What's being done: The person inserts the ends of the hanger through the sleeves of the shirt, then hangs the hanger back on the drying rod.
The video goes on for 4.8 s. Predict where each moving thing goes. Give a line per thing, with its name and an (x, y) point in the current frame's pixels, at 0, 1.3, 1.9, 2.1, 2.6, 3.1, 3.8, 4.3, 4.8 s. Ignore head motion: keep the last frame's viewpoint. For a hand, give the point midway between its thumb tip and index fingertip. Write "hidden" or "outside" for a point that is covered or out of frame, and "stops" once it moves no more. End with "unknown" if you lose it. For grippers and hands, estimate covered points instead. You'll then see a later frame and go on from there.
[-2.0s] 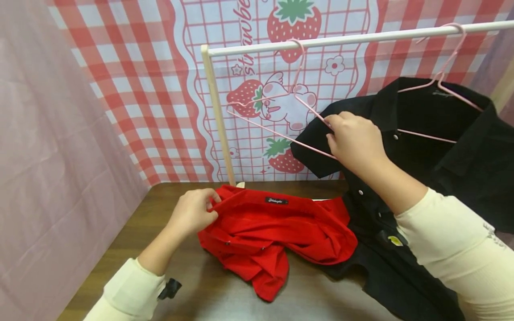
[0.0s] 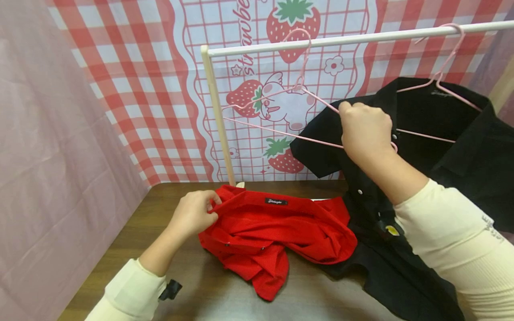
pink wire hanger: (301, 90) (345, 91) (337, 125) (334, 140) (317, 183) (294, 195) (276, 195) (274, 196) (268, 193)
left hand: (222, 208) (222, 208) (222, 208) (222, 208) (223, 202) (236, 210) (256, 232) (256, 218) (255, 195)
right hand: (353, 120) (382, 139) (382, 169) (383, 180) (370, 213) (341, 228) (317, 236) (313, 235) (314, 226)

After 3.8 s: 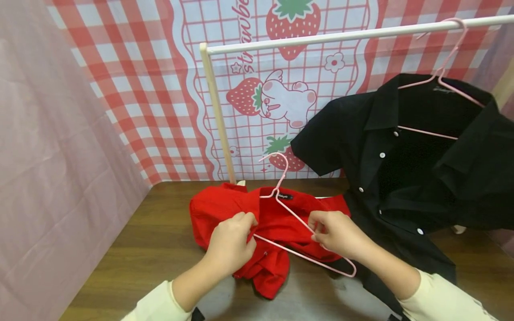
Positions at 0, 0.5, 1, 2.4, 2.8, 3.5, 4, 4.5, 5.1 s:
pink wire hanger: (276, 193) (274, 195) (268, 191) (256, 180) (256, 179) (254, 171) (253, 172) (261, 174) (254, 173)
red short-sleeved shirt: (271, 232) (270, 232) (266, 234) (267, 231) (269, 228) (265, 228) (261, 228) (266, 230) (267, 228)
left hand: (256, 230) (256, 217) (256, 193) (249, 184) (248, 182) (242, 178) (240, 185) (248, 189) (245, 185)
right hand: (317, 234) (314, 234) (315, 224) (348, 214) (360, 198) (353, 202) (342, 194) (304, 202) (296, 215)

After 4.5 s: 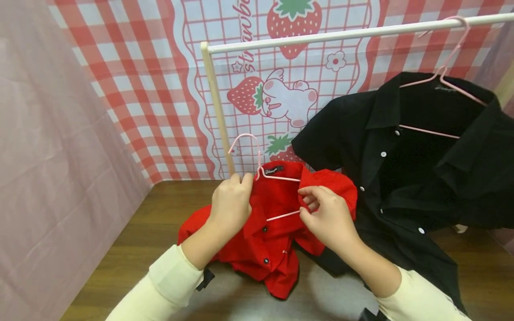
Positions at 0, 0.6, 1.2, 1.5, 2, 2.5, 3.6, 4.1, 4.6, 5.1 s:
pink wire hanger: (262, 173) (255, 172) (264, 181) (267, 185) (271, 183) (267, 179) (277, 179) (291, 172) (313, 161) (341, 144)
red short-sleeved shirt: (267, 229) (268, 228) (274, 229) (273, 230) (274, 232) (274, 230) (276, 229) (286, 224) (295, 220) (309, 211)
left hand: (249, 189) (247, 184) (253, 185) (256, 188) (255, 192) (250, 188) (256, 185) (269, 180) (256, 171) (230, 149)
right hand: (305, 201) (297, 214) (313, 190) (312, 195) (323, 196) (334, 196) (337, 204) (355, 196) (378, 188) (405, 180)

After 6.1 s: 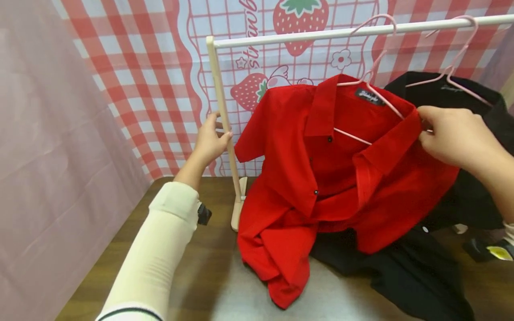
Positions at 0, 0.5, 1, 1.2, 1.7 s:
pink wire hanger: (367, 81) (372, 48) (350, 64) (345, 70) hidden
red short-sleeved shirt: (329, 177) (332, 160) (337, 171) (337, 175) hidden
right hand: (423, 128) (428, 101) (414, 97) (408, 101) unknown

